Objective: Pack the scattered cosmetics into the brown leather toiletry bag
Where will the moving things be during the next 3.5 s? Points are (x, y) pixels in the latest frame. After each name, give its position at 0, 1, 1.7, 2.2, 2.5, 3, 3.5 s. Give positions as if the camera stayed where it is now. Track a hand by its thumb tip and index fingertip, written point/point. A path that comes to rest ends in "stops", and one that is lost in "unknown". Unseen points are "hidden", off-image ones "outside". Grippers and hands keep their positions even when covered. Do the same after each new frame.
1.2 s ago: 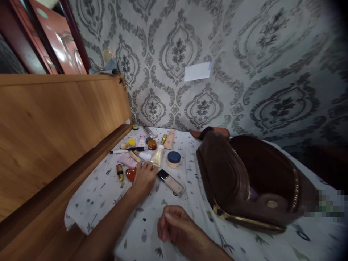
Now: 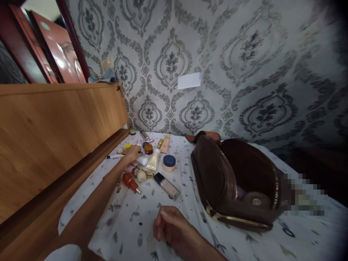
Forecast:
black tube with silver cap: (140, 153) (164, 138) (255, 142) (260, 149) (255, 153) (253, 157) (251, 156)
left hand: (141, 153)/(141, 152) (155, 126)/(150, 125) (247, 132)/(240, 130) (252, 142)/(248, 141) (248, 146)/(239, 144) (250, 149)/(240, 150) (246, 145)/(238, 148)
right hand: (161, 211)/(159, 226) (168, 226)/(165, 238) (178, 236)/(170, 243) (175, 236)/(167, 241) (176, 238)/(168, 242) stops

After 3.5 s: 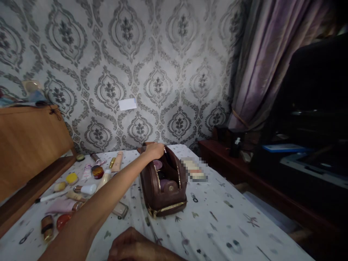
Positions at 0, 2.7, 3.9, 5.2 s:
beige tube with silver cap: (76, 196) (80, 197) (102, 199) (106, 203)
left hand: (164, 148)/(162, 151) (79, 200)/(84, 197) (97, 188)/(101, 178) (94, 188)/(99, 189)
right hand: (113, 257)/outside outside (118, 209)/(116, 217) (121, 202)/(120, 207)

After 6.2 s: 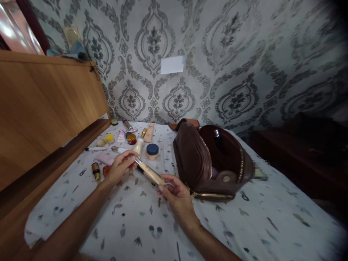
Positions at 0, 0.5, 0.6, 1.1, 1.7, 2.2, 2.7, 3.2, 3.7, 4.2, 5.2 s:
beige tube with silver cap: (149, 172) (150, 171) (151, 172) (151, 172) (150, 171) (152, 171) (152, 168) (155, 159) (172, 142) (232, 134) (230, 147)
left hand: (137, 156)/(139, 156) (137, 157)/(139, 156) (137, 157)/(139, 156) (137, 156)/(138, 156) (137, 157)/(138, 156) (137, 157)/(137, 155) (137, 155)/(137, 151) (141, 145)/(142, 142) (155, 126)/(154, 121) (212, 116)/(213, 110) (232, 142)/(238, 143)
right hand: (159, 185)/(161, 177) (160, 182)/(161, 179) (161, 183)/(161, 179) (161, 182)/(162, 178) (165, 179)/(162, 183) (169, 178)/(165, 180) (172, 178)/(166, 182) (175, 177)/(165, 176) (175, 178)/(165, 179) stops

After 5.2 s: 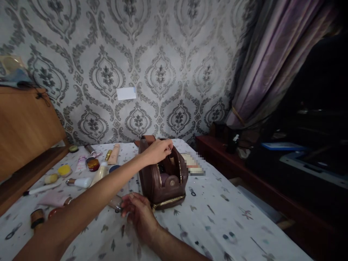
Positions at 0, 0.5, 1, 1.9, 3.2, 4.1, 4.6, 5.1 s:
left hand: (170, 151)/(173, 151) (167, 143)/(168, 146) (167, 146)/(167, 143) (166, 146)/(167, 142) (168, 151)/(167, 149) (165, 150)/(167, 146) (164, 144)/(166, 141) (127, 172)/(133, 174)
right hand: (130, 194)/(124, 199) (130, 194)/(123, 200) (130, 194)/(123, 201) (129, 195)/(122, 203) (128, 196)/(121, 205) (128, 197)/(122, 206) (127, 196)/(122, 205) (123, 197)/(119, 203)

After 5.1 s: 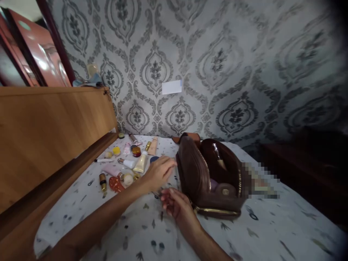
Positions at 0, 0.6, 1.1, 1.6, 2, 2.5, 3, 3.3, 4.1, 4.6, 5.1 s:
slim white tube with black cap: (104, 160) (104, 160) (104, 160) (104, 160) (106, 159) (106, 160) (105, 159) (106, 156) (113, 156) (119, 156) (131, 161)
left hand: (172, 167)/(177, 169) (146, 170)/(149, 172) (150, 175)/(153, 177) (139, 165)/(142, 166) (97, 159)/(102, 156) (94, 165)/(99, 160) (98, 163)/(99, 160) (99, 156)/(98, 156) (104, 151)/(106, 151) (110, 152)/(112, 151) (121, 154)/(122, 152)
right hand: (169, 188)/(162, 193) (164, 189)/(158, 194) (164, 190)/(158, 195) (162, 191)/(157, 194) (162, 191)/(157, 195) (162, 190)/(157, 194) (162, 190)/(157, 195) (162, 190)/(157, 196) (164, 190)/(161, 193) (159, 195)/(158, 200) (159, 195)/(157, 198)

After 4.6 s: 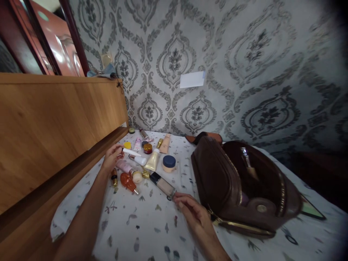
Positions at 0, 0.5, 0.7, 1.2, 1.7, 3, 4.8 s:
slim white tube with black cap: (131, 152) (143, 159) (147, 161) (166, 162) (248, 164) (298, 178) hidden
left hand: (123, 147)/(124, 146) (135, 151)/(135, 148) (137, 150)/(138, 147) (151, 145)/(151, 142) (196, 136)/(193, 131) (275, 163)/(279, 162) (139, 178)/(143, 179)
right hand: (177, 201)/(173, 205) (176, 201)/(172, 203) (177, 201)/(172, 203) (178, 203)/(173, 205) (181, 208)/(174, 206) (180, 210)/(173, 206) (176, 206)/(172, 207)

